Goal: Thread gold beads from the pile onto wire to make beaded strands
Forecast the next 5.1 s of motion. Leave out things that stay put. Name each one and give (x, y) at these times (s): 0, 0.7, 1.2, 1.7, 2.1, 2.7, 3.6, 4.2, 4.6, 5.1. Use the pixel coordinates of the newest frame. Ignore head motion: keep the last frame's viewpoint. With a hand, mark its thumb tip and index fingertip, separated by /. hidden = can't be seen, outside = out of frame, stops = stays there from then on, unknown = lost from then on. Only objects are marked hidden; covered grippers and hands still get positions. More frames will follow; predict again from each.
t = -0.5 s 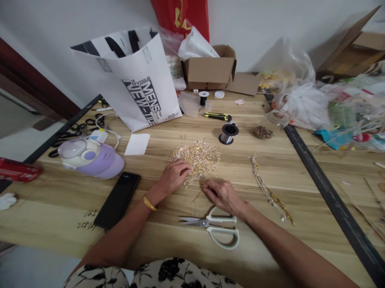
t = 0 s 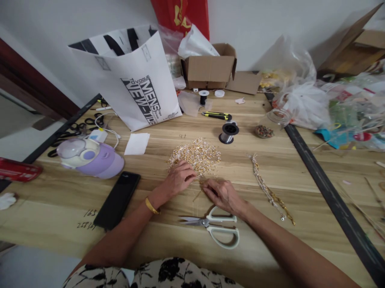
left hand: (197, 176)/(196, 178) (196, 174)/(195, 178) (193, 171)/(193, 170) (193, 171)/(196, 170) (196, 177)/(197, 175) (197, 174)/(197, 178) (200, 182)/(199, 182) (201, 186)/(201, 185) stops

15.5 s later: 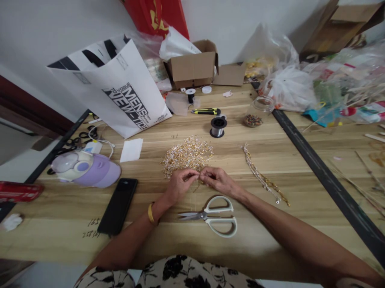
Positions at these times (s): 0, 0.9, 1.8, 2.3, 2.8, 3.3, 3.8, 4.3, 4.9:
left hand: (198, 177)/(200, 177) (197, 175)/(199, 178) (202, 184)/(202, 182) (202, 181)/(202, 184) (203, 182)/(200, 185) (201, 179)/(199, 183) (200, 181)/(198, 183) (196, 176)/(195, 180) (197, 178)/(196, 180)

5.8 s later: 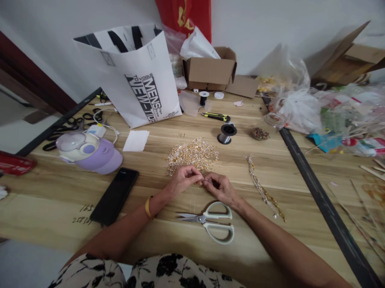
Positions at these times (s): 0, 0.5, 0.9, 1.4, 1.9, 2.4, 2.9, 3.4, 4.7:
left hand: (205, 178)/(202, 180) (202, 175)/(200, 178) (201, 175)/(200, 178) (204, 180)/(201, 181) (205, 187)/(204, 188) (206, 184)/(203, 187) (205, 179)/(202, 180) (203, 177)/(200, 179) (205, 182)/(202, 181)

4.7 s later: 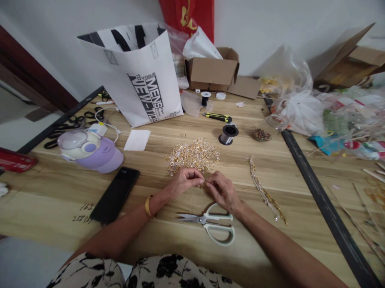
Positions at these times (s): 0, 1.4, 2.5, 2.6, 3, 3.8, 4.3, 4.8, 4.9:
left hand: (206, 182)/(203, 182) (209, 189)/(204, 191) (206, 181)/(204, 185) (206, 181)/(204, 184) (207, 182)/(203, 184) (205, 183)/(201, 182) stops
right hand: (208, 185)/(206, 186) (207, 186)/(204, 184) (207, 186)/(204, 183) (207, 185)/(204, 184) (209, 184)/(206, 184) (207, 187)/(204, 187) (215, 183)/(213, 175) (206, 184)/(203, 181) (206, 185)/(203, 182)

